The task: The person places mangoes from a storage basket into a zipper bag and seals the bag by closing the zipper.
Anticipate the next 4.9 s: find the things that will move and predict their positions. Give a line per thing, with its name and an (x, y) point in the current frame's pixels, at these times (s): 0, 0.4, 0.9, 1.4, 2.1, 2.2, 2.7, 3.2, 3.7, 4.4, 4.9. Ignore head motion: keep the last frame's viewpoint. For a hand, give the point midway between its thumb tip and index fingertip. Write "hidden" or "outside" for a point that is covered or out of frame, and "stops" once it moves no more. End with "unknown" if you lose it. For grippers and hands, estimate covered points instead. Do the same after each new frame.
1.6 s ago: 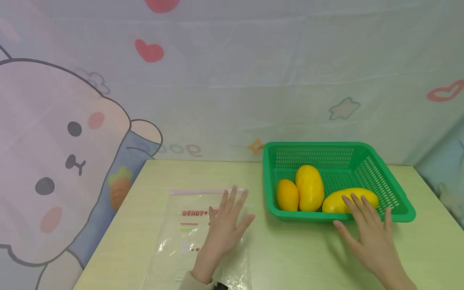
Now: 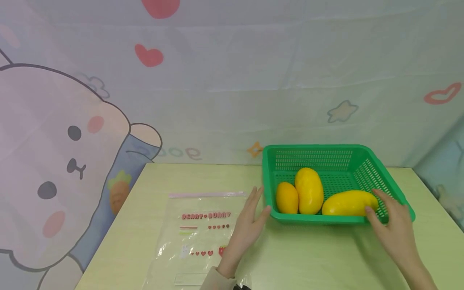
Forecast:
right hand: (360, 193) (365, 192) (371, 191) (374, 188) (379, 186) (380, 186) (382, 186) (387, 188) stops

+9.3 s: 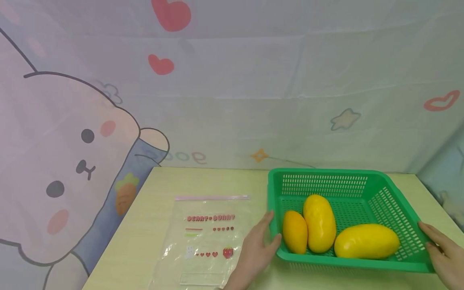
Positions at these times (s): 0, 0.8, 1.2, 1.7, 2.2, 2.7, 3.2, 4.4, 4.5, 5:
right hand: (412, 222) (411, 223) (413, 225) (404, 218) (391, 210) (378, 204) (376, 203) (401, 214) (403, 214) (407, 216)

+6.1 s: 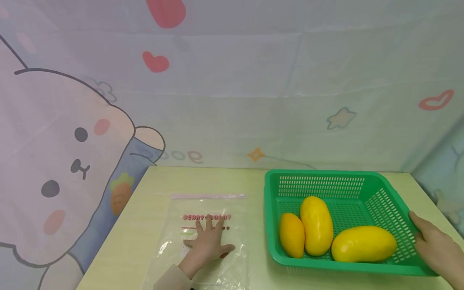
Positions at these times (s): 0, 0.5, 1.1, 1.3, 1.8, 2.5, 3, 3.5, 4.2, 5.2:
left hand: (228, 226) (227, 227) (226, 228) (226, 228) (225, 230) (224, 230) (224, 231) (223, 231) (222, 234) (218, 238)

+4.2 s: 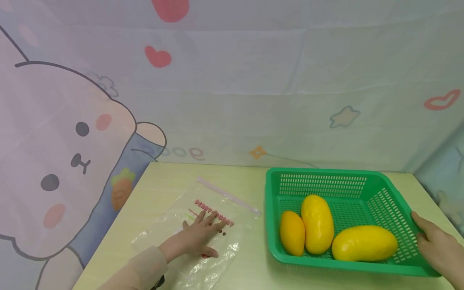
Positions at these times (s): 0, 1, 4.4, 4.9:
left hand: (222, 231) (218, 235) (215, 215) (215, 216)

